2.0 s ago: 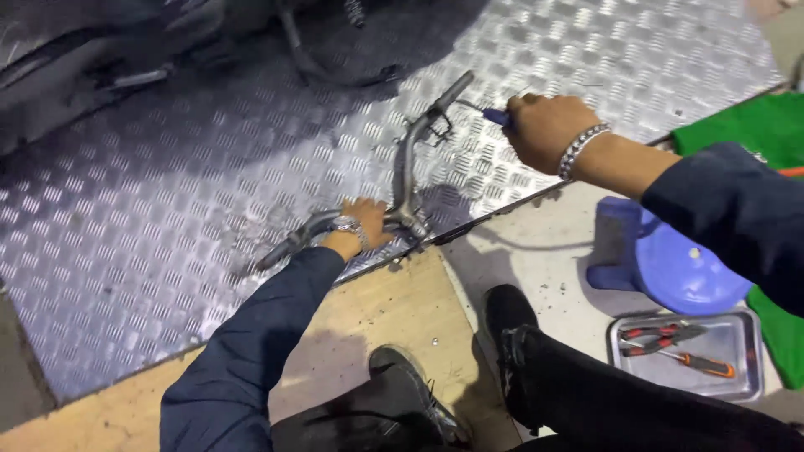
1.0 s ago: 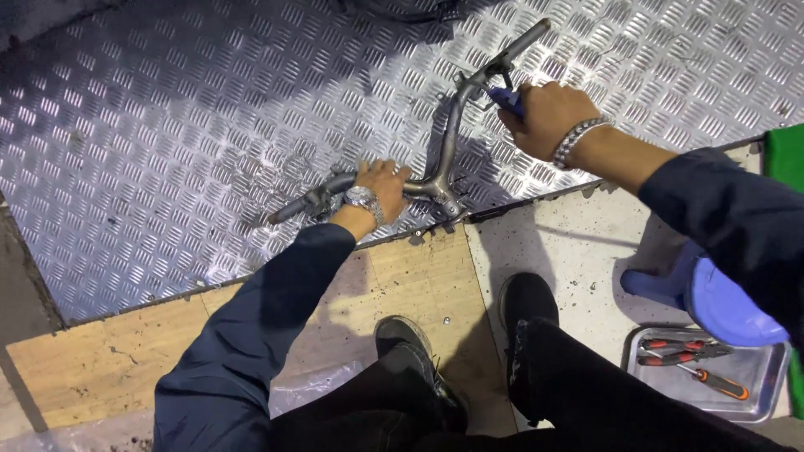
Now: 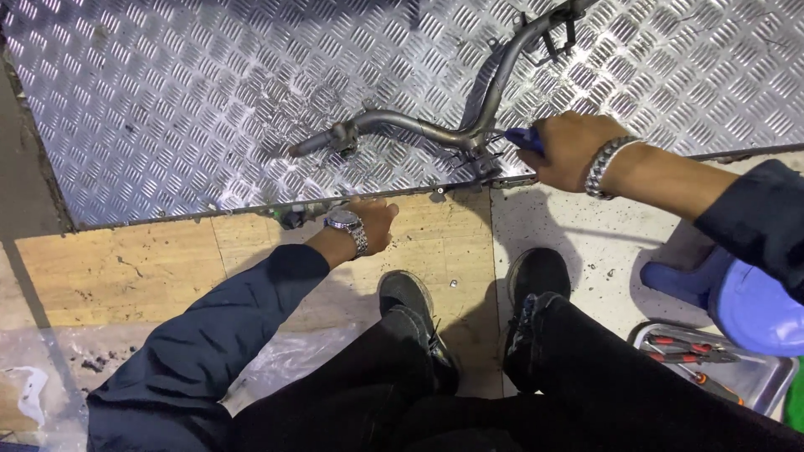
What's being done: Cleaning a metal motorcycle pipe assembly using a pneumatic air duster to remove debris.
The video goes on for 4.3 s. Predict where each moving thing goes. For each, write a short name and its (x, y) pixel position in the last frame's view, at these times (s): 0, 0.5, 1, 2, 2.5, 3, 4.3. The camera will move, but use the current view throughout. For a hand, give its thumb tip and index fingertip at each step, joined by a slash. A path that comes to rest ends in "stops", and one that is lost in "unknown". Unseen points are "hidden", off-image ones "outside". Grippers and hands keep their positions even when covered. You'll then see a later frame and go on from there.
gray metal motorcycle handlebar: (470, 138) (470, 138) (470, 138) (451, 136) (412, 126) (454, 132) (470, 138)
blue pneumatic air duster gun: (523, 139) (539, 191) (544, 191) (412, 165) (386, 151) (339, 151) (522, 121)
left hand: (387, 233)/(391, 213) (390, 236)/(393, 221) (388, 240)/(391, 224) (339, 169)/(327, 139) (304, 180)/(294, 156) (282, 194)/(282, 186) (315, 173)/(306, 146)
right hand: (524, 167)/(545, 165) (547, 217)/(562, 193) (543, 213)/(561, 196) (418, 183)/(426, 163) (391, 175)/(406, 155) (352, 171)/(363, 152) (516, 136)/(551, 134)

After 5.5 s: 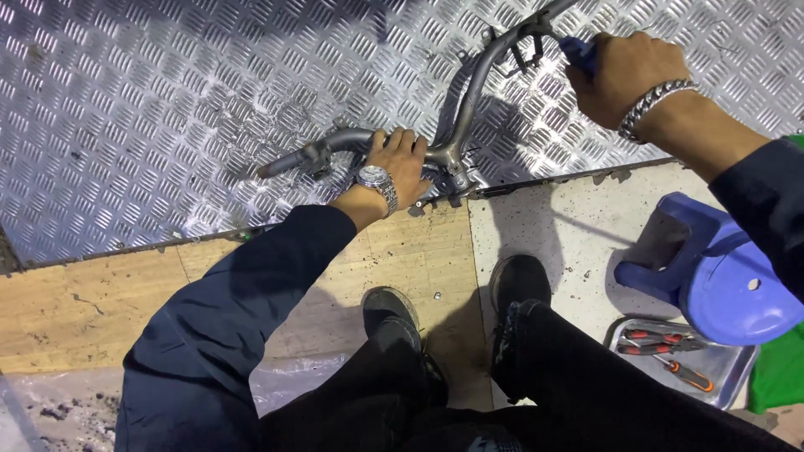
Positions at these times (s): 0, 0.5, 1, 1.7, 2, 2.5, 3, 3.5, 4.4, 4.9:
gray metal motorcycle handlebar: (448, 154) (448, 155) (452, 155) (440, 132) (405, 136) stops
blue pneumatic air duster gun: (579, 54) (568, 66) (605, 77) (660, 54) (635, 115) (608, 108) (571, 102) (599, 75) (533, 138) (497, 145)
left hand: (432, 183)/(422, 142) (443, 191)/(431, 141) (454, 211)/(441, 136) (455, 214)/(431, 157) (390, 195)/(389, 127) (391, 166)/(390, 129) (387, 161)/(390, 129) (390, 156)/(391, 129) (392, 151)/(391, 129) (394, 187)/(394, 125)
right hand: (569, 65)/(607, 79) (561, 78)/(592, 87) (590, 89)/(618, 97) (629, 73)/(657, 79) (610, 131)/(633, 152) (585, 126)/(609, 137) (556, 117)/(577, 120) (579, 91)/(600, 98) (525, 162)/(535, 144) (490, 173)/(504, 154)

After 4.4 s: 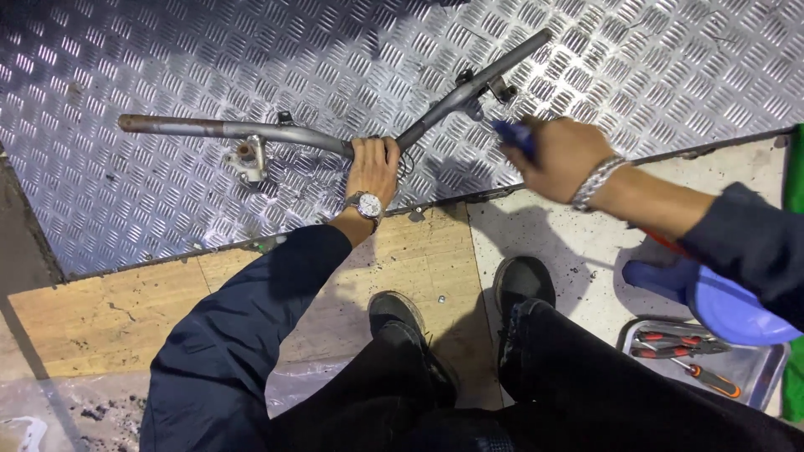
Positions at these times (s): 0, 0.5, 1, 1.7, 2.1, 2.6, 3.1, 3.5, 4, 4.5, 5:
gray metal motorcycle handlebar: (402, 142) (405, 139) (408, 142) (398, 147) (398, 141) (380, 103) (376, 98) (367, 78) (363, 76) (366, 73) (369, 98)
blue pneumatic air duster gun: (516, 138) (483, 147) (475, 158) (458, 187) (491, 200) (455, 167) (460, 166) (457, 137) (460, 120) (439, 112) (469, 138)
left hand: (389, 159)/(388, 138) (394, 194)/(391, 135) (410, 208)/(400, 130) (388, 206)/(377, 176) (401, 203)/(390, 195) (373, 149)/(369, 144) (368, 141)/(368, 130) (358, 120)/(356, 103) (361, 106)/(357, 102) (365, 107)/(345, 80) (372, 133)/(368, 127)
right hand: (508, 162)/(520, 144) (477, 175)/(493, 156) (466, 181)/(483, 166) (455, 209)/(469, 188) (482, 220)/(496, 197) (454, 194)/(461, 168) (459, 193)/(465, 167) (444, 154)/(459, 145) (447, 137)/(466, 129) (421, 137)/(440, 121) (458, 162)/(478, 146)

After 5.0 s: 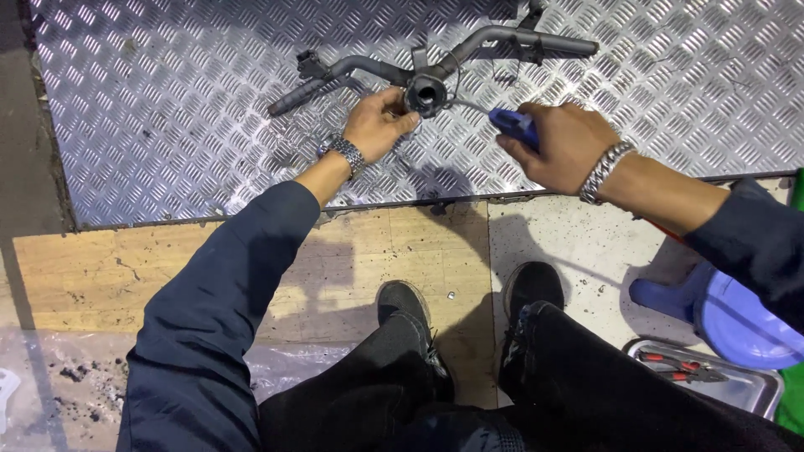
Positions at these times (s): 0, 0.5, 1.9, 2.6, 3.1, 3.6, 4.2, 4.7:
gray metal motorcycle handlebar: (425, 79) (425, 91) (432, 130) (436, 151) (435, 149) (431, 149) (410, 158) (407, 172)
blue pneumatic air duster gun: (514, 124) (496, 110) (511, 192) (516, 188) (505, 169) (491, 159) (434, 172) (477, 188)
left hand: (417, 115)/(414, 110) (418, 135)/(412, 129) (421, 185)/(425, 176) (416, 205)/(418, 194) (378, 178)/(369, 167) (315, 122)/(323, 114) (342, 167)/(326, 130) (371, 199)/(335, 147)
right hand: (501, 145)/(519, 135) (491, 138)/(501, 112) (502, 212)/(511, 197) (510, 205)/(520, 189) (495, 184)/(507, 168) (478, 176)/(490, 158) (429, 196)/(434, 170) (460, 203)/(462, 188)

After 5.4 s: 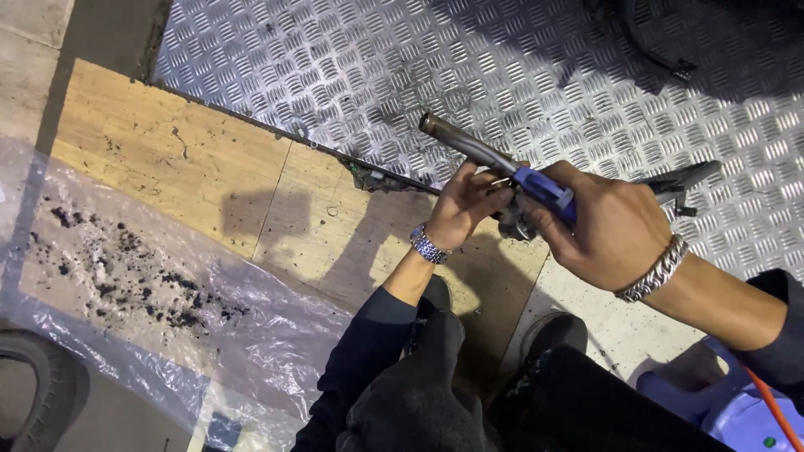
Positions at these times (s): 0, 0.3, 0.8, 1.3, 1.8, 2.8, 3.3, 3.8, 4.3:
gray metal motorcycle handlebar: (513, 168) (511, 173) (579, 172) (568, 159) (560, 156) (555, 154) (575, 151) (665, 111) (668, 119)
blue pneumatic air duster gun: (548, 195) (547, 202) (754, 286) (679, 309) (611, 238) (631, 257) (791, 342) outside (775, 427)
left hand: (506, 196)/(504, 170) (507, 199)/(506, 167) (559, 185)/(564, 167) (553, 202)/(564, 184) (557, 203)/(560, 185) (551, 207)/(549, 188) (587, 218)/(595, 197) (602, 236)/(648, 232) (599, 225)/(641, 226)
right hand: (532, 207)/(544, 182) (532, 212)/(543, 193) (699, 301)/(707, 287) (639, 323)/(659, 305) (581, 262)/(644, 242) (590, 280)/(647, 265) (710, 339)/(755, 355) outside (740, 448)/outside

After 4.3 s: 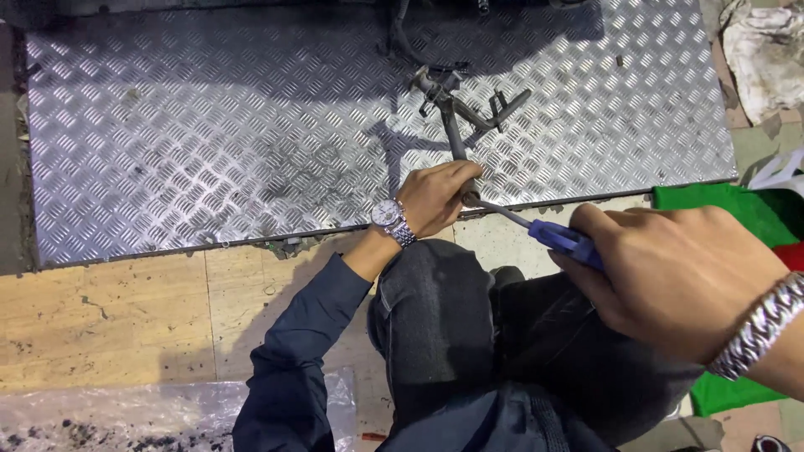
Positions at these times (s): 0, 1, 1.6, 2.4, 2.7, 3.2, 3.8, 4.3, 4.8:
gray metal motorcycle handlebar: (448, 108) (442, 113) (440, 115) (435, 125) (436, 122) (441, 125) (439, 126) (434, 137) (431, 128)
blue pneumatic air duster gun: (568, 242) (565, 241) (564, 240) (600, 239) (604, 258) (601, 268) (596, 258) (578, 201) (500, 163)
left hand: (457, 189)/(477, 176) (459, 190)/(473, 175) (454, 193)/(473, 172) (451, 198)/(465, 174) (454, 212)/(473, 191) (460, 222)/(478, 209) (458, 228)/(475, 206) (422, 177)/(423, 164) (382, 126)/(378, 130)
right hand: (558, 263)/(604, 249) (559, 264)/(597, 240) (554, 262)/(602, 243) (581, 257)/(614, 243) (584, 273)/(609, 253) (583, 278)/(605, 266) (577, 268)/(600, 257) (556, 213)/(572, 223) (488, 175)/(490, 172)

